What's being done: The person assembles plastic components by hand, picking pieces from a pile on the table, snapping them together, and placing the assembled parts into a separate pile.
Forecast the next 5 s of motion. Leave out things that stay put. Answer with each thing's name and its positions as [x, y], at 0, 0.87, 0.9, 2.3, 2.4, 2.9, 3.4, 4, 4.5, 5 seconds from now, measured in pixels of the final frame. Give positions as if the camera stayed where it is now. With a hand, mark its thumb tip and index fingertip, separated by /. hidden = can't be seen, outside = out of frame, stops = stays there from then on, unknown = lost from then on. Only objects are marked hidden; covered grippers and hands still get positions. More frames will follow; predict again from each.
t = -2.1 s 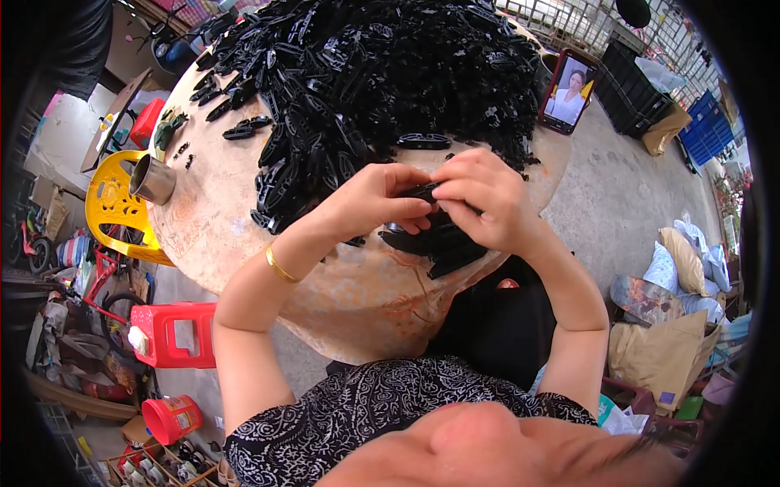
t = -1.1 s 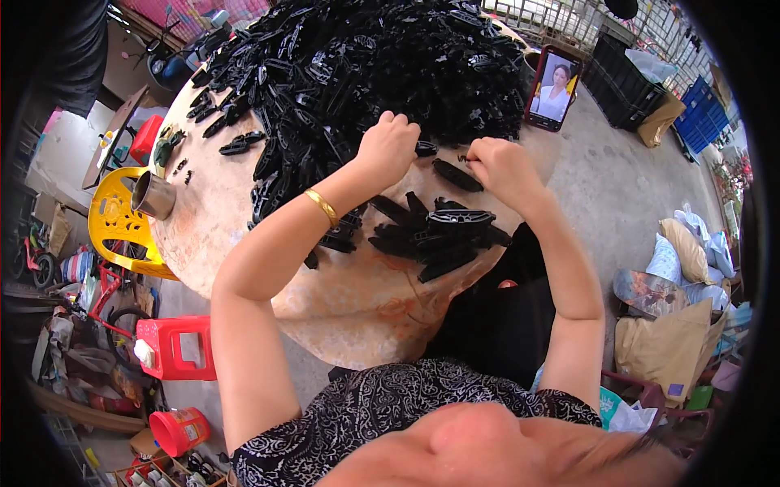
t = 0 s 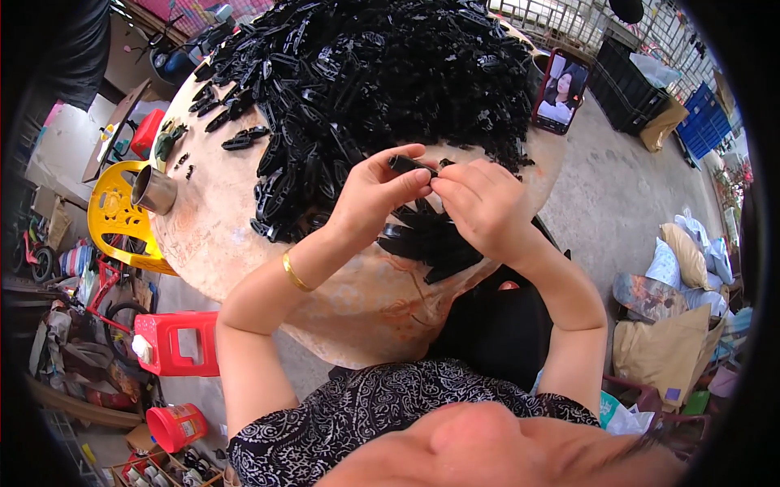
black oblong plastic shell: [412, 168] [418, 165] [419, 169] [444, 238] [444, 238] [444, 238] [444, 238] hidden hidden hidden
black oblong plastic shell: hidden hidden hidden [362, 149] [366, 153] [379, 168] [375, 174] [442, 228] [442, 228] hidden
black oblong plastic shell: hidden hidden hidden hidden hidden hidden hidden hidden [364, 176] [385, 177]
left hand: [420, 171]/[422, 151] [425, 176]/[424, 149] [425, 179]/[424, 151] [340, 141]/[345, 126] [350, 147]/[356, 131] [376, 175]/[375, 154] [380, 184]/[372, 154] [366, 207]/[367, 187] [364, 185]/[365, 165] [381, 188]/[380, 166]
right hand: [447, 195]/[444, 186] [435, 183]/[429, 161] [436, 184]/[428, 161] [407, 160]/[401, 150] [415, 152]/[413, 140] [409, 173]/[408, 164] [395, 190]/[394, 169] [434, 168]/[430, 162] [419, 156]/[421, 149] [413, 180]/[412, 171]

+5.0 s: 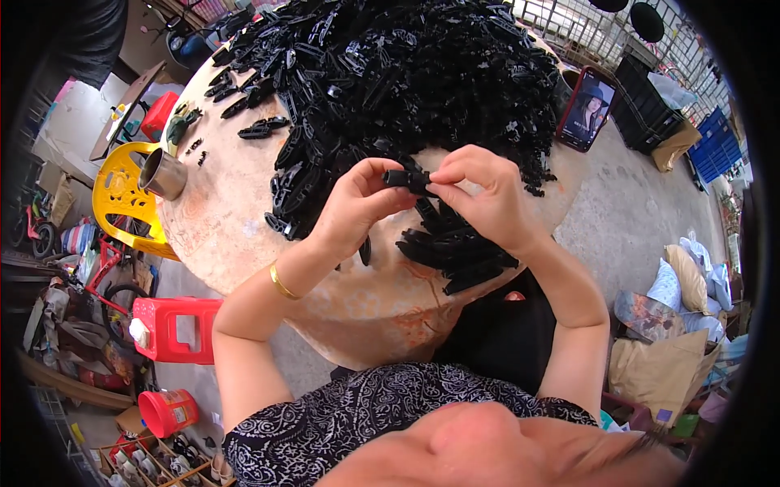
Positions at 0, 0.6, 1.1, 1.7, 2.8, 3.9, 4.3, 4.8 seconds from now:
black oblong plastic shell: [408, 180] [398, 202] [408, 199] [461, 235] hidden hidden hidden hidden
black oblong plastic shell: hidden hidden hidden hidden [403, 187] [406, 220] [420, 212] hidden
left hand: [403, 191]/[403, 169] [391, 175]/[409, 174] [409, 198]/[416, 193] [395, 265]/[423, 219] [398, 190]/[406, 169] [405, 192]/[425, 200] [419, 229]/[427, 195] [441, 258]/[456, 218]
right hand: [438, 186]/[438, 177] [435, 202]/[429, 196] [441, 212]/[430, 205] [482, 244]/[475, 221] [447, 178]/[445, 169] [445, 221]/[429, 213] [435, 223]/[430, 198] [453, 151]/[450, 134]

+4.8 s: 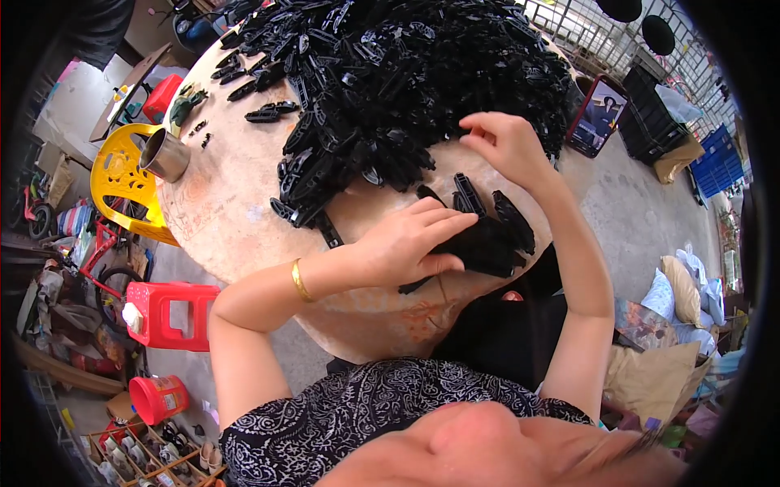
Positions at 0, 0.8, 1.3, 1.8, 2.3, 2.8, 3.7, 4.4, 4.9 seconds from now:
black oblong plastic shell: hidden [366, 162] [426, 180] [423, 181] [410, 212] [418, 210] hidden hidden hidden
small black plastic clip: hidden [465, 140] [443, 164] [433, 181] hidden hidden hidden hidden hidden
small black plastic clip: hidden hidden hidden hidden [454, 151] [454, 151] [453, 151] [446, 177] hidden
left hand: [450, 254]/[468, 214] [371, 171]/[364, 150] [412, 187]/[416, 162] [419, 189]/[426, 169] [413, 172]/[434, 184] [427, 216]/[440, 198] [400, 198]/[418, 180] [430, 206]/[424, 187] [433, 219]/[435, 199]
right hand: [466, 148]/[463, 130] [467, 147]/[469, 146] [454, 169]/[451, 159] [447, 188]/[450, 176] [437, 215]/[434, 203] [444, 217]/[438, 198] [461, 159]/[468, 154] [464, 187]/[466, 180] [446, 205]/[443, 195]

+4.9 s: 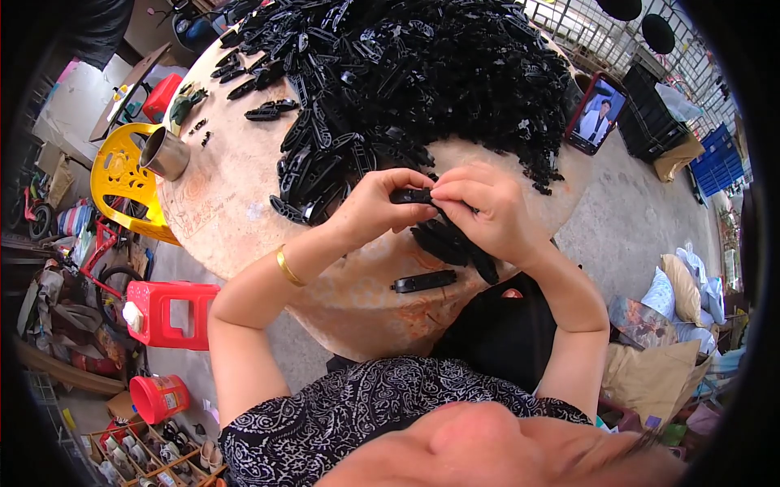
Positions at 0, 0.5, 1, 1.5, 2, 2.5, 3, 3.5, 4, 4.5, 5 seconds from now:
black oblong plastic shell: [414, 196] [426, 194] [444, 214] hidden hidden hidden hidden hidden hidden hidden hidden
black oblong plastic shell: hidden hidden hidden hidden hidden hidden [396, 163] [407, 171] [411, 161] [417, 183] [418, 176]
left hand: [433, 215]/[435, 195] [426, 202]/[431, 164] [436, 227]/[454, 191] [394, 150]/[404, 126] [425, 182]/[423, 162] [426, 184]/[422, 162] [456, 264]/[474, 232] [386, 176]/[398, 159] [409, 177]/[406, 154] [431, 198]/[429, 173] [423, 182]/[421, 157]
right hand: [446, 202]/[443, 191] [447, 206]/[445, 184] [461, 209]/[457, 191] [460, 141]/[469, 137] [463, 173]/[463, 165] [449, 189]/[448, 170] [478, 170]/[472, 158] [458, 136]/[453, 124] [460, 140]/[455, 130] [441, 183]/[439, 169] [444, 185]/[443, 174]

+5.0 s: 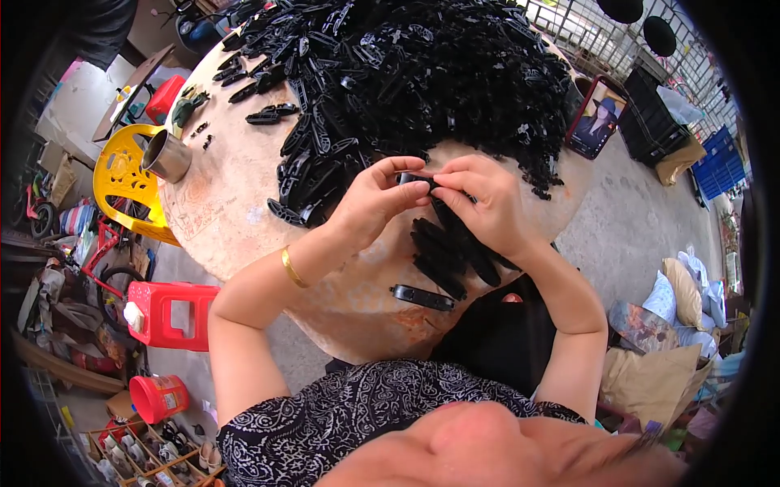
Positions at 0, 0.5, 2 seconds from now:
black oblong plastic shell: [417, 181] [430, 193] [470, 195]
left hand: [422, 187]/[420, 162] [426, 206]/[425, 171] [426, 194]/[428, 174]
right hand: [443, 190]/[442, 179] [444, 211]/[439, 187] [485, 150]/[473, 127]

